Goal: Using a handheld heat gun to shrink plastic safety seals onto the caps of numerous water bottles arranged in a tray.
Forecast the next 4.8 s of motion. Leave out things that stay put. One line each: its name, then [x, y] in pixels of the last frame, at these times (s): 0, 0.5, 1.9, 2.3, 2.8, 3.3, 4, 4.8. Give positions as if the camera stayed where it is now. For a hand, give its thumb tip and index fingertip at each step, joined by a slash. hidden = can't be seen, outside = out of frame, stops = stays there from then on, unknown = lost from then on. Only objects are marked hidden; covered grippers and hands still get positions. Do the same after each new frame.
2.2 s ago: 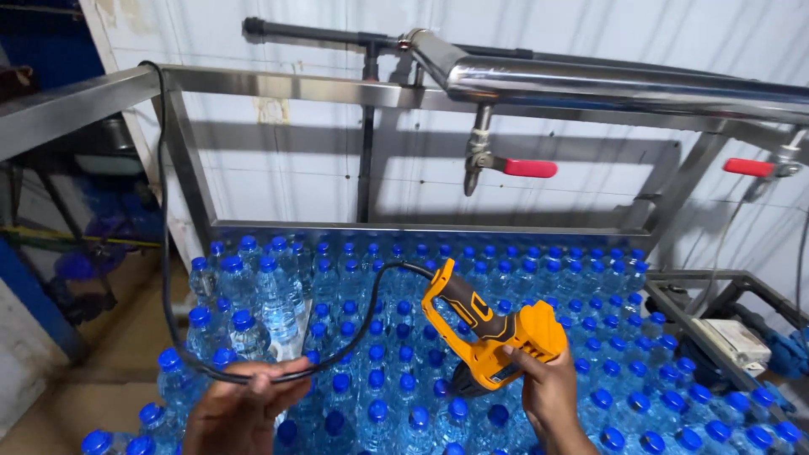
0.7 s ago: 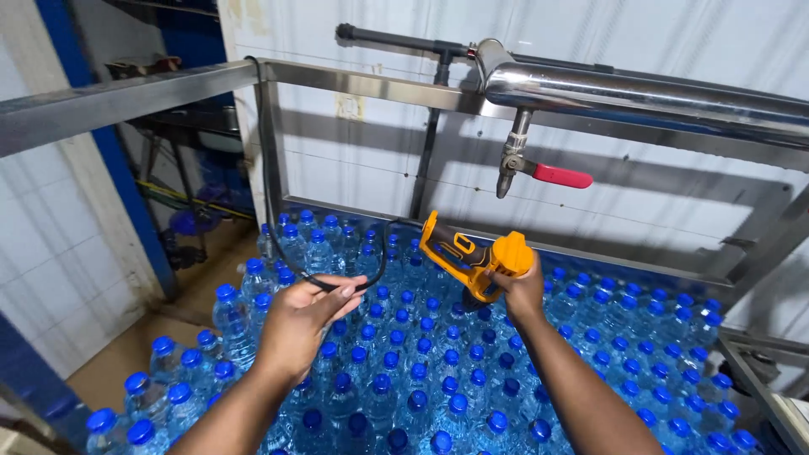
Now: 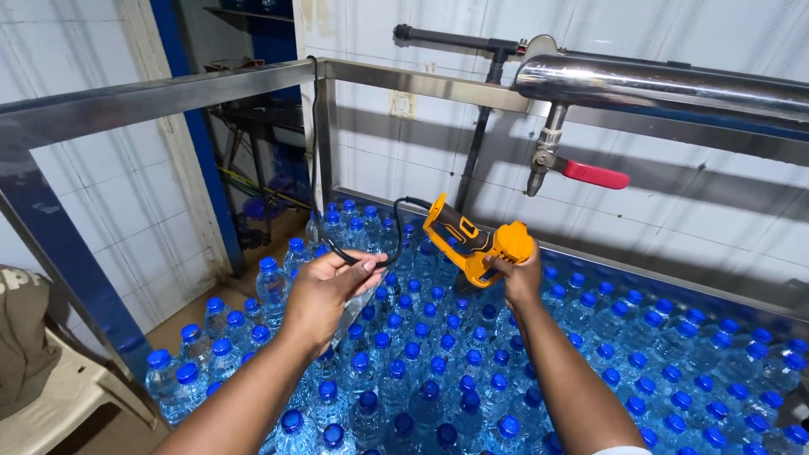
orange and black heat gun: [482, 249] [476, 271] [472, 312] [446, 297] [430, 278] [440, 254] [431, 238] [393, 225]
black power cord: [324, 238] [306, 234] [230, 247] [212, 248] [207, 243] [197, 202] [256, 210] [225, 219]
left hand: [372, 265]/[377, 258] [346, 255]/[354, 251] [256, 267]/[283, 274] [237, 267]/[267, 276] [246, 276]/[268, 279] [244, 221]/[260, 188] [314, 242]/[335, 233] [280, 240]/[296, 237]
right hand: [482, 258]/[514, 235] [479, 280]/[509, 253] [479, 321]/[502, 293] [454, 310]/[477, 283] [439, 293]/[470, 260] [447, 268]/[477, 242] [436, 249]/[467, 225] [396, 238]/[428, 212]

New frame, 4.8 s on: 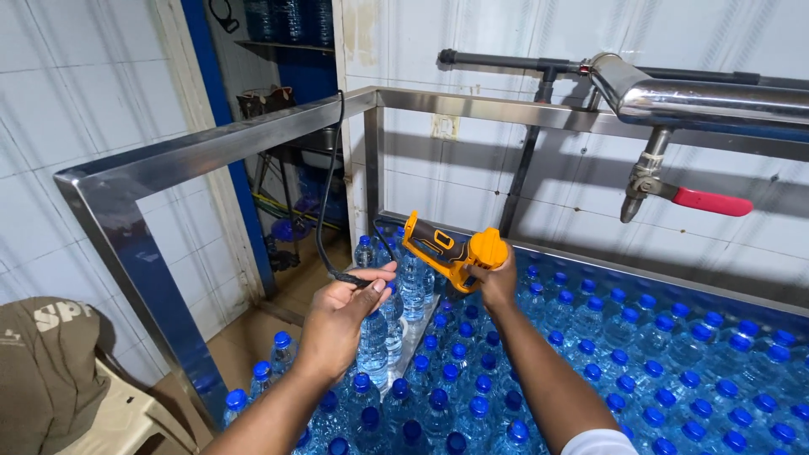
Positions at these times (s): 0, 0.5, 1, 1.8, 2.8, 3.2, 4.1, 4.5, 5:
orange and black heat gun: [460, 253] [480, 267] [487, 273] [452, 263] [484, 291] [486, 313] [439, 282] [435, 303] [454, 292]
black power cord: [327, 263] [346, 271] [369, 277] [347, 288] [354, 290] [309, 288] [247, 288] [219, 285] [211, 277]
left hand: [382, 282]/[395, 278] [397, 299]/[408, 299] [417, 305]/[427, 308] [391, 313]/[405, 315] [391, 317]/[405, 322] [338, 309]/[362, 316] [284, 313]/[314, 316] [251, 310]/[278, 314] [246, 299]/[271, 299]
right hand: [465, 266]/[495, 238] [493, 282]/[515, 247] [494, 286]/[521, 259] [459, 273]/[479, 245] [493, 299]/[511, 274] [497, 323]/[513, 297] [447, 298]/[478, 269] [441, 315]/[469, 290] [457, 306]/[496, 281]

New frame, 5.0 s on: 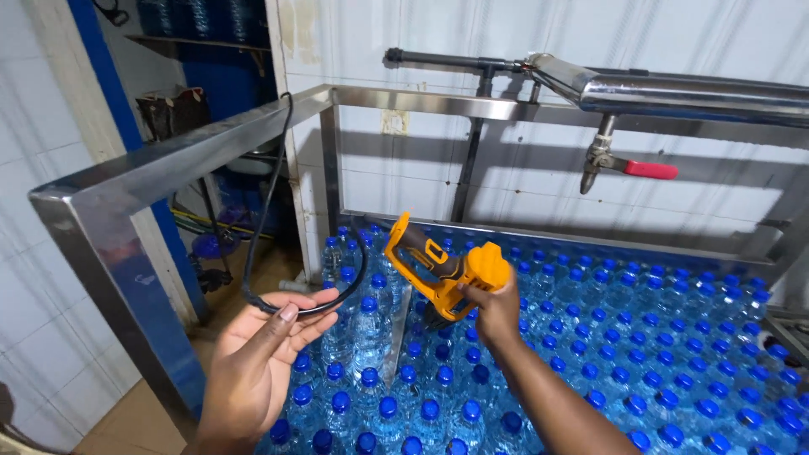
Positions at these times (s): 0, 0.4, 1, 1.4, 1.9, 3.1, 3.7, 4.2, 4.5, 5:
orange and black heat gun: [453, 274] [527, 300] [646, 336] [670, 344] [772, 403] outside outside outside outside outside
black power cord: [247, 288] [336, 282] [402, 264] [422, 311] [512, 309] [633, 263] [710, 219] [711, 228] [670, 199] [608, 200]
left hand: [288, 305]/[312, 302] [383, 313]/[398, 314] [448, 289]/[466, 286] [510, 305]/[512, 296] [694, 349]/[693, 350] [771, 288]/[765, 295] outside/[802, 279] outside/[807, 281] outside/[791, 265] [791, 237]/[717, 244]
right hand: [459, 286]/[488, 259] [544, 322]/[570, 282] [649, 352]/[701, 340] [677, 369]/[737, 347] [767, 427]/outside outside outside outside outside outside

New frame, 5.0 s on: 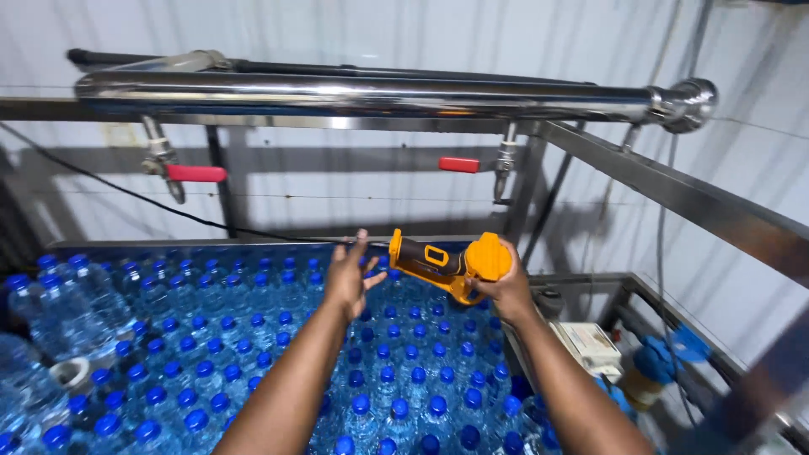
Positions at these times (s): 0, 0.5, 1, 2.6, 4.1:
orange and black heat gun: [455, 264] [426, 286] [469, 239] [481, 204] [468, 201]
black power cord: [177, 211] [150, 246] [218, 182] [280, 180] [268, 174]
left hand: [365, 229]/[349, 240] [388, 317]/[363, 259] [430, 334]/[409, 290] [516, 448]/[520, 425] [433, 418]/[447, 396]
right hand: [461, 283]/[492, 241] [443, 306]/[454, 248] [482, 249]/[500, 212] [492, 211]/[510, 178] [481, 209]/[497, 184]

